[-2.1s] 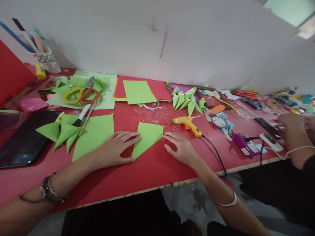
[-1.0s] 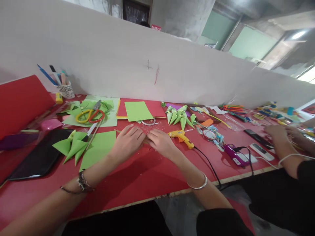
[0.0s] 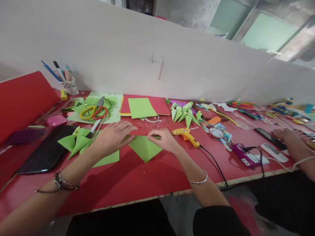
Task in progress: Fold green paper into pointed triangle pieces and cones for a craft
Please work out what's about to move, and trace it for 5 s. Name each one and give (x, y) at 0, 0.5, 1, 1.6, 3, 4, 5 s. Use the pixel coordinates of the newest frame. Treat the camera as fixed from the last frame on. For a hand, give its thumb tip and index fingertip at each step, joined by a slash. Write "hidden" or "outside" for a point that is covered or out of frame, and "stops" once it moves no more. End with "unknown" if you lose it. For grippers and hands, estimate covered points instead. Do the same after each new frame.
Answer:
folded green paper sheet: (145, 147) (143, 152) (144, 130) (146, 155) (146, 149) stops
left hand: (132, 135)/(133, 131) (140, 139)/(136, 144) (130, 132)/(130, 132) (133, 160)/(142, 159) (141, 156)/(136, 158) (135, 154)/(131, 157) (133, 178)/(144, 156)
right hand: (148, 137)/(148, 140) (153, 138)/(151, 141) (148, 139)/(143, 129) (154, 164)/(149, 160) (149, 155)/(151, 155) (149, 154)/(151, 153) (149, 154)/(149, 151)

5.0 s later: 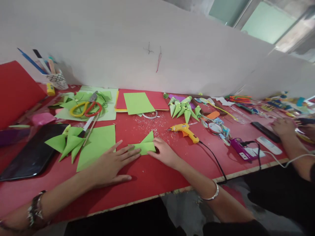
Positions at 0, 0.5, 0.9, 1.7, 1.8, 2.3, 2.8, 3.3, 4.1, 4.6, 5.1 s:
folded green paper sheet: (145, 146) (143, 147) (139, 148) (144, 147) (144, 146) (141, 145) (143, 150) (144, 146) (142, 152) (138, 146) (139, 155)
left hand: (132, 178)/(142, 155) (121, 178)/(134, 156) (122, 179)/(134, 155) (120, 179)/(133, 156) (122, 177)/(133, 155) (135, 151)/(138, 144) (135, 142)/(132, 145) (124, 132)/(124, 137) (133, 142)/(123, 150) (127, 137)/(119, 146) (128, 144)/(127, 149)
right hand: (148, 152)/(147, 149) (149, 152)/(146, 142) (136, 155)/(142, 144) (160, 150)/(157, 143) (159, 151)/(153, 146) (143, 152)/(140, 145) (138, 142)/(138, 145) (146, 136)/(145, 139) (148, 144)/(147, 146) (148, 136)/(146, 137) (140, 144)/(142, 149)

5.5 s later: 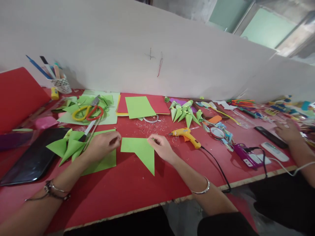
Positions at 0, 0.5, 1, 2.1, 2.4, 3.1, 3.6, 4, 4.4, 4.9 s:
folded green paper sheet: (141, 149) (145, 156) (146, 158) (140, 144) (138, 148) (141, 157) (140, 162) (141, 162) (139, 161) (138, 160)
left hand: (117, 139)/(117, 142) (134, 158)/(139, 141) (134, 161)/(140, 141) (137, 151)/(139, 141) (127, 138)/(122, 123) (136, 142)/(131, 150) (138, 141)/(130, 150) stops
right hand: (148, 140)/(150, 146) (145, 142)/(147, 148) (144, 140)/(145, 148) (147, 138)/(145, 140) (144, 141)/(146, 149) (142, 142)/(142, 153) (142, 141)/(143, 152) (143, 140)/(146, 152) (142, 143)/(148, 153) (142, 143)/(144, 153)

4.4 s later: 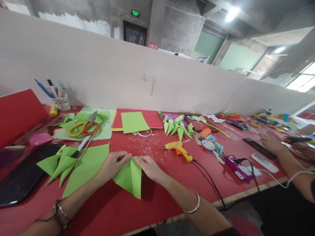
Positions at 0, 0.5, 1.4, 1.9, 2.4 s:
folded green paper sheet: (131, 176) (130, 176) (126, 174) (129, 165) (126, 166)
left hand: (132, 155)/(124, 164) (131, 155)/(124, 164) (128, 156)/(121, 165) (124, 154)/(119, 161) (121, 154)/(117, 161)
right hand: (134, 157)/(140, 168) (134, 157)/(137, 168) (130, 169)/(135, 170) (139, 155)/(144, 164) (137, 156)/(145, 165)

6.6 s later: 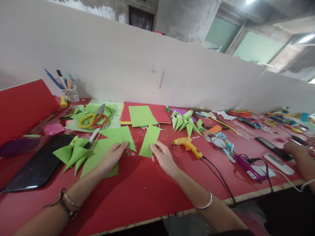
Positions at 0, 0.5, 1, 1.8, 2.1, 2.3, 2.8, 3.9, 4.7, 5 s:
folded green paper sheet: (121, 136) (123, 135) (116, 132) (134, 135) (137, 136) (140, 138) (137, 144) (144, 181) (143, 175) (142, 175)
green paper strip: (150, 141) (127, 112) (102, 114) stops
left hand: (130, 143)/(127, 150) (127, 142)/(124, 142) (123, 141)/(120, 142) (136, 145)/(134, 140) (138, 147)/(135, 145) (138, 149)/(136, 149) unknown
right hand: (150, 145)/(151, 151) (129, 120)/(128, 115) (107, 115)/(106, 110) (142, 146)/(137, 125) (146, 146)/(139, 128) (149, 146)/(141, 131) (151, 156)/(143, 153) (158, 187)/(153, 187) (152, 173)/(157, 180) (152, 172)/(157, 178)

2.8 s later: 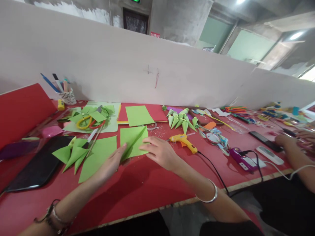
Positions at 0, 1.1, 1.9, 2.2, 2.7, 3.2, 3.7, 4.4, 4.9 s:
folded green paper sheet: (133, 142) (142, 176) (141, 171) (140, 171) (140, 171) (139, 172) (137, 172) (137, 171) (140, 171)
right hand: (147, 152)/(139, 149) (155, 181)/(150, 182) (149, 169)/(154, 175) (149, 168)/(155, 174) (150, 167)/(154, 172) (150, 167)/(154, 172) (144, 180)/(134, 173) (145, 201)/(141, 180) (166, 184)/(160, 174)

